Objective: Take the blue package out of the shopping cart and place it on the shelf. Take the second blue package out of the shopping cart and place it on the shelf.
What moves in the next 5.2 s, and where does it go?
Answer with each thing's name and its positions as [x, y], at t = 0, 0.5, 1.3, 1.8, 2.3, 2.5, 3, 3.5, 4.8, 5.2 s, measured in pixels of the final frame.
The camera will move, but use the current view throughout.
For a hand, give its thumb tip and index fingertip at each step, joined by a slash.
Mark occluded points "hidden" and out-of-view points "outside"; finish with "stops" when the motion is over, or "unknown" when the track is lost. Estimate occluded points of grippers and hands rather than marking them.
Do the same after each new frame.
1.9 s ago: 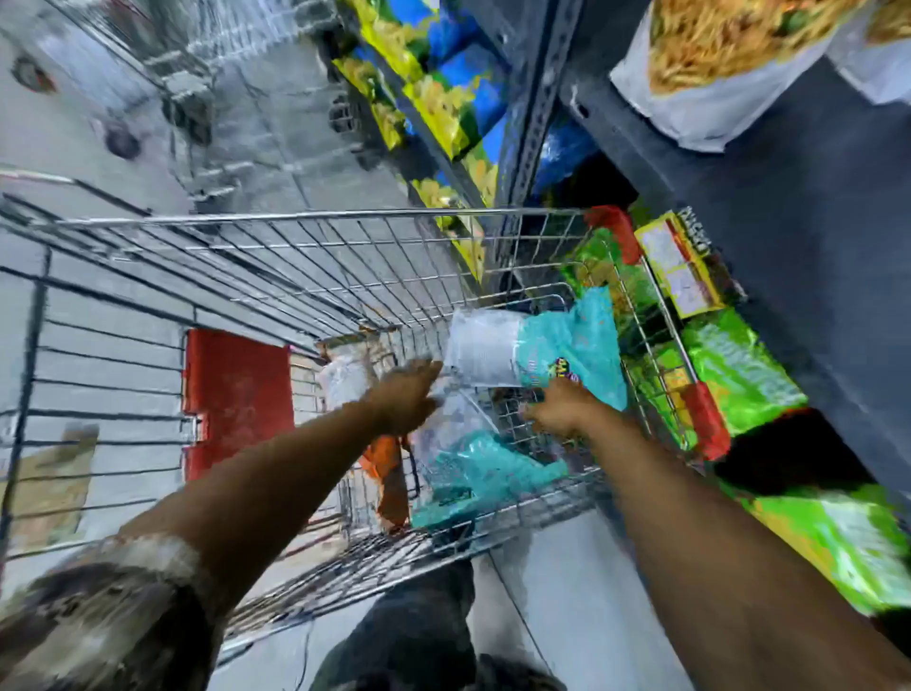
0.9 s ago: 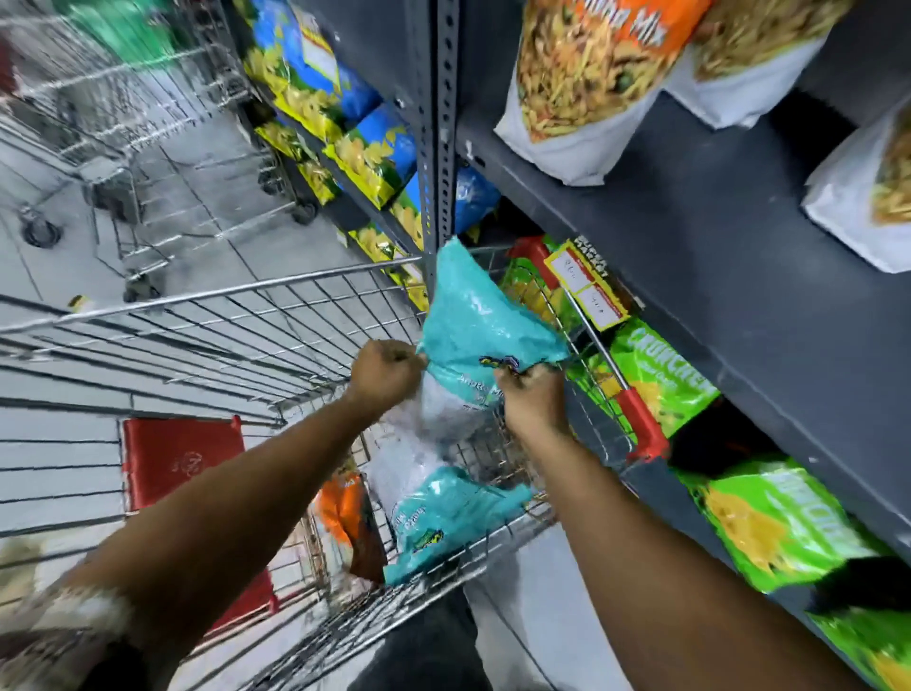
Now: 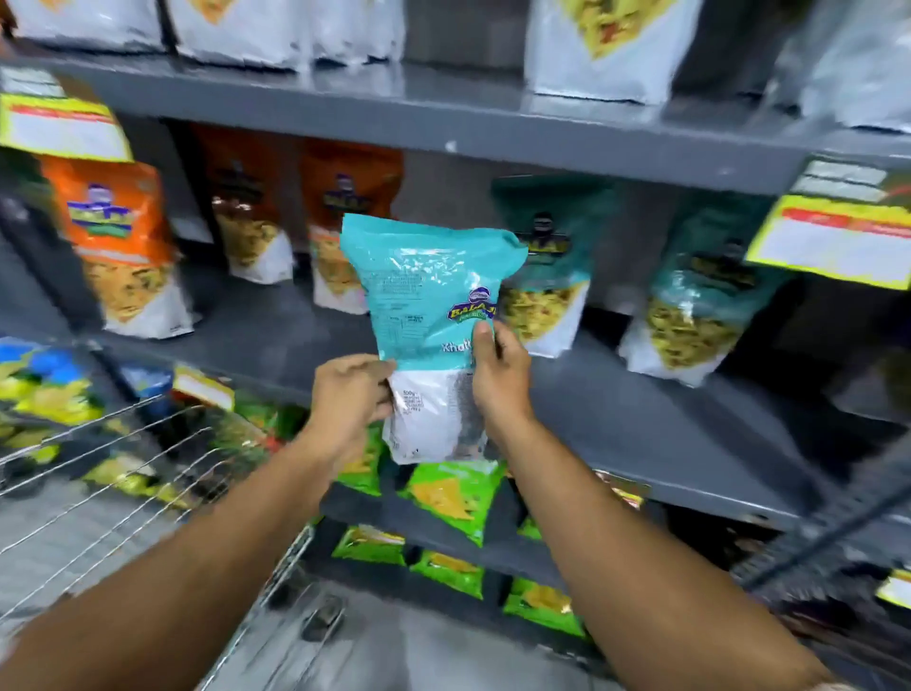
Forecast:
teal Balaji snack pouch: [431, 335] [713, 357] [712, 363] [733, 371] stops
teal Balaji snack pouch: [150, 628] [150, 628] [150, 628] [150, 628] [150, 628] [150, 628] [150, 628] [150, 628] [137, 613] [82, 465]
left hand: [409, 369]/[412, 373] [654, 380]/[659, 377] [661, 352]/[696, 375] [682, 443]/[649, 403] [672, 446]/[643, 395] [638, 431]/[608, 377] [477, 400]/[465, 366] [19, 601]/[14, 615] [74, 654]/[81, 646] [42, 516]/[46, 487]
right hand: [496, 328]/[480, 334] [767, 366]/[743, 371] [684, 458]/[728, 432] [741, 417]/[727, 414] [749, 419]/[736, 411] [760, 420]/[744, 412] [636, 448]/[680, 435] [208, 464]/[208, 440] [152, 564]/[150, 570] [142, 436]/[119, 432]

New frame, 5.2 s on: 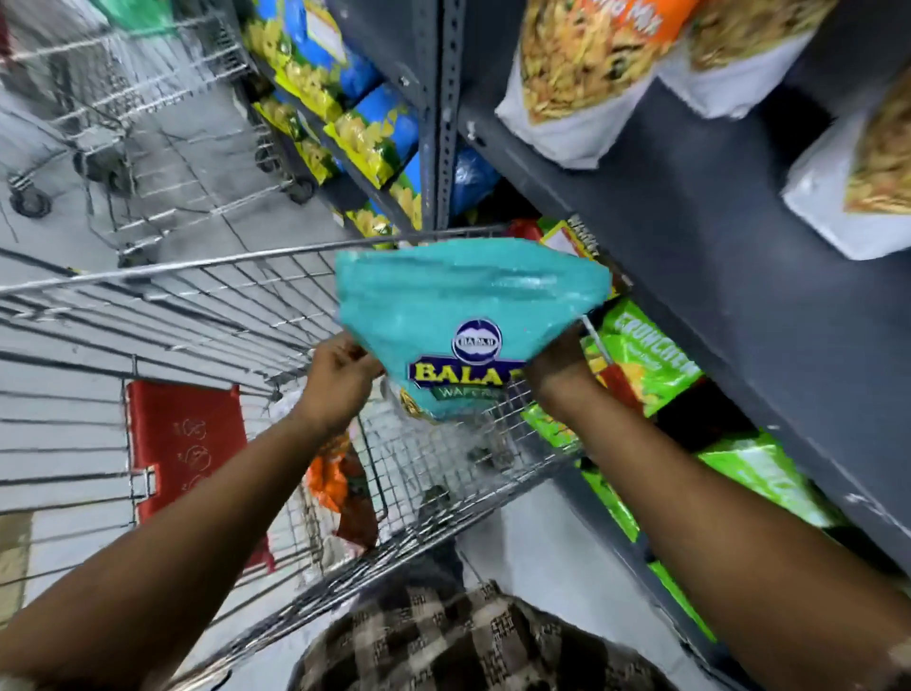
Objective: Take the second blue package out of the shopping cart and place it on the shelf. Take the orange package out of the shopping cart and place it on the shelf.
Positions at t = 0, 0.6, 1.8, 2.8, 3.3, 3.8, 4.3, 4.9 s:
teal Balaji snack pouch: [463, 335] outside outside hidden hidden hidden hidden hidden
orange Balaji snack pouch: [330, 474] hidden hidden [325, 464] [337, 440] [361, 371] [683, 178] outside
left hand: [401, 355]/[419, 334] outside outside [336, 448]/[310, 460] [299, 433]/[298, 445] [312, 364]/[324, 364] [580, 105]/[633, 161] [844, 51]/[870, 102]
right hand: [518, 317]/[505, 307] outside outside [382, 454]/[376, 430] [388, 455]/[366, 418] [415, 361]/[406, 352] [795, 191]/[745, 214] outside

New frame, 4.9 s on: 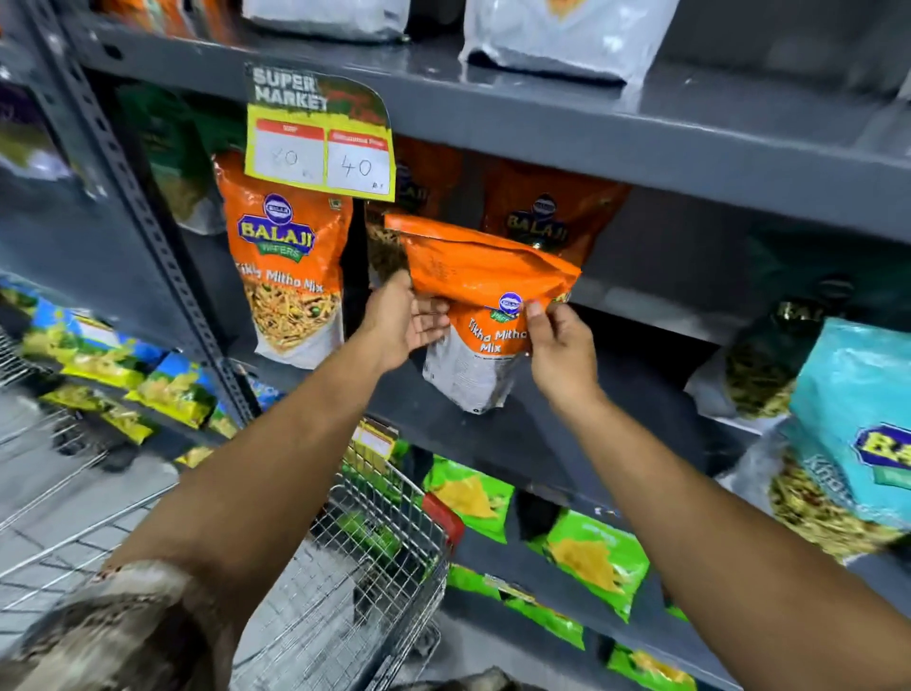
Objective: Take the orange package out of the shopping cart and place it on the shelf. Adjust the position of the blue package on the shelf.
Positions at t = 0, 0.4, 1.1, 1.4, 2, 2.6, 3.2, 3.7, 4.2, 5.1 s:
teal Balaji snack pouch: [847, 456] [847, 456] [847, 456] [847, 456] [847, 456] [847, 456] [847, 456] outside outside outside
orange Balaji snack pouch: [480, 306] [483, 305] [467, 311] [467, 304] [462, 296] [465, 307] [457, 313] stops
left hand: [418, 277]/[443, 295] [427, 314]/[443, 295] [456, 416]/[432, 399] [462, 422]/[408, 384] [472, 410]/[431, 330] [440, 411]/[422, 350] [555, 545]/[524, 464] [798, 571]/[761, 452] [770, 559]/[748, 470] [774, 553]/[752, 461]
right hand: [531, 303]/[520, 313] [500, 390]/[525, 371] [513, 321]/[479, 341] [525, 291]/[496, 309] [494, 205]/[526, 204] [466, 403]/[487, 373] [607, 490]/[650, 448] [835, 547]/[900, 517] outside [857, 327]/[858, 326]

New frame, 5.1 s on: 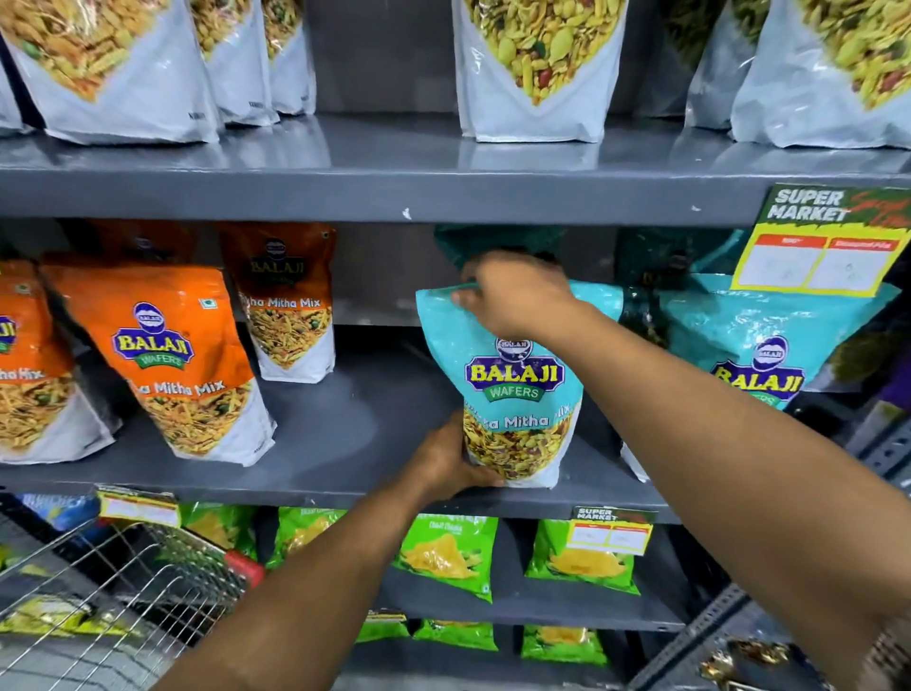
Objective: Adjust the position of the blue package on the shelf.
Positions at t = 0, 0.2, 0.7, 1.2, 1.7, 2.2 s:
teal Balaji snack pouch: [752, 363] [752, 363] [752, 363] [773, 384] [778, 389] [810, 403]
left hand: [505, 484]/[486, 414] [503, 477]/[481, 409] [629, 584]/[593, 486] [691, 491]/[657, 422] [698, 495]/[647, 422] [726, 510]/[644, 423]
right hand: [452, 288]/[471, 287] [456, 284]/[470, 269] [674, 308]/[677, 270] [714, 285]/[702, 270] [846, 277]/[856, 285] [876, 309]/[897, 270]

